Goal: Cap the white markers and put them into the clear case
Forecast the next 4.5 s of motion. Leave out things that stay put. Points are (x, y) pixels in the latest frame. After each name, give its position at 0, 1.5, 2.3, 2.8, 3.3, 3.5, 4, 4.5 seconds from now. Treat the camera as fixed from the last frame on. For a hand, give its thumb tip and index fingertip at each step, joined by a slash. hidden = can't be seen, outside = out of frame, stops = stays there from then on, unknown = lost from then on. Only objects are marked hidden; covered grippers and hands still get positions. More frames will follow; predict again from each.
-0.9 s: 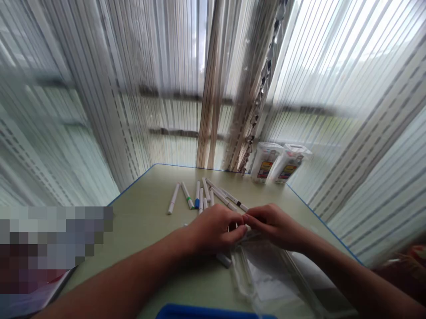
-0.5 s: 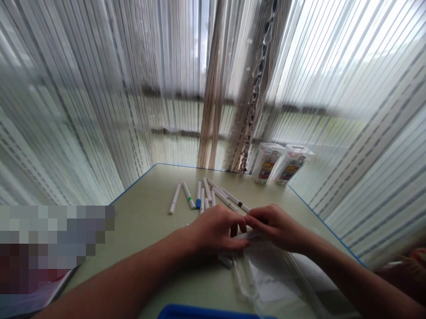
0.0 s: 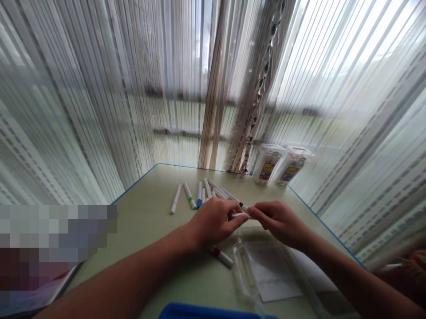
white marker with green end: (241, 215) (240, 196) (241, 191) (247, 190) (245, 190) stops
left hand: (248, 218)/(242, 222) (238, 195)/(236, 196) (223, 182)/(229, 188) (229, 188)/(239, 186) (228, 185)/(231, 188) stops
right hand: (247, 212)/(261, 228) (254, 203)/(250, 202) (264, 192)/(255, 190) (263, 191)/(258, 191) (266, 191)/(262, 190) (265, 193)/(261, 189) (263, 193)/(257, 190) (260, 194)/(254, 191)

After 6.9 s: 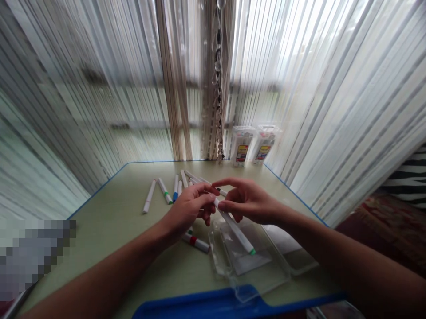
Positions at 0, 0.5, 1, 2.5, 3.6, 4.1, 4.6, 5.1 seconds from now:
white marker with green end: (234, 228) (204, 197) (203, 203) (229, 242) (233, 250) stops
left hand: (217, 196)/(219, 195) (198, 185)/(203, 184) (200, 188)/(205, 187) (218, 205)/(220, 207) (219, 215)/(223, 219) stops
right hand: (220, 206)/(211, 189) (220, 194)/(214, 189) (219, 196)/(216, 200) (218, 212)/(224, 219) (224, 217)/(229, 221) stops

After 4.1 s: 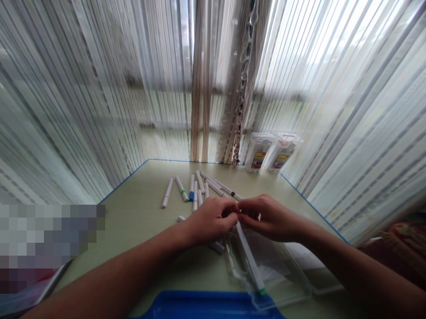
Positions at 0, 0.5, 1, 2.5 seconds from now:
white marker with green end: (249, 254) (248, 253) (249, 254) (258, 271)
left hand: (235, 217)/(239, 222) (236, 218)/(239, 223) (236, 217)/(239, 223) (241, 227)/(242, 233)

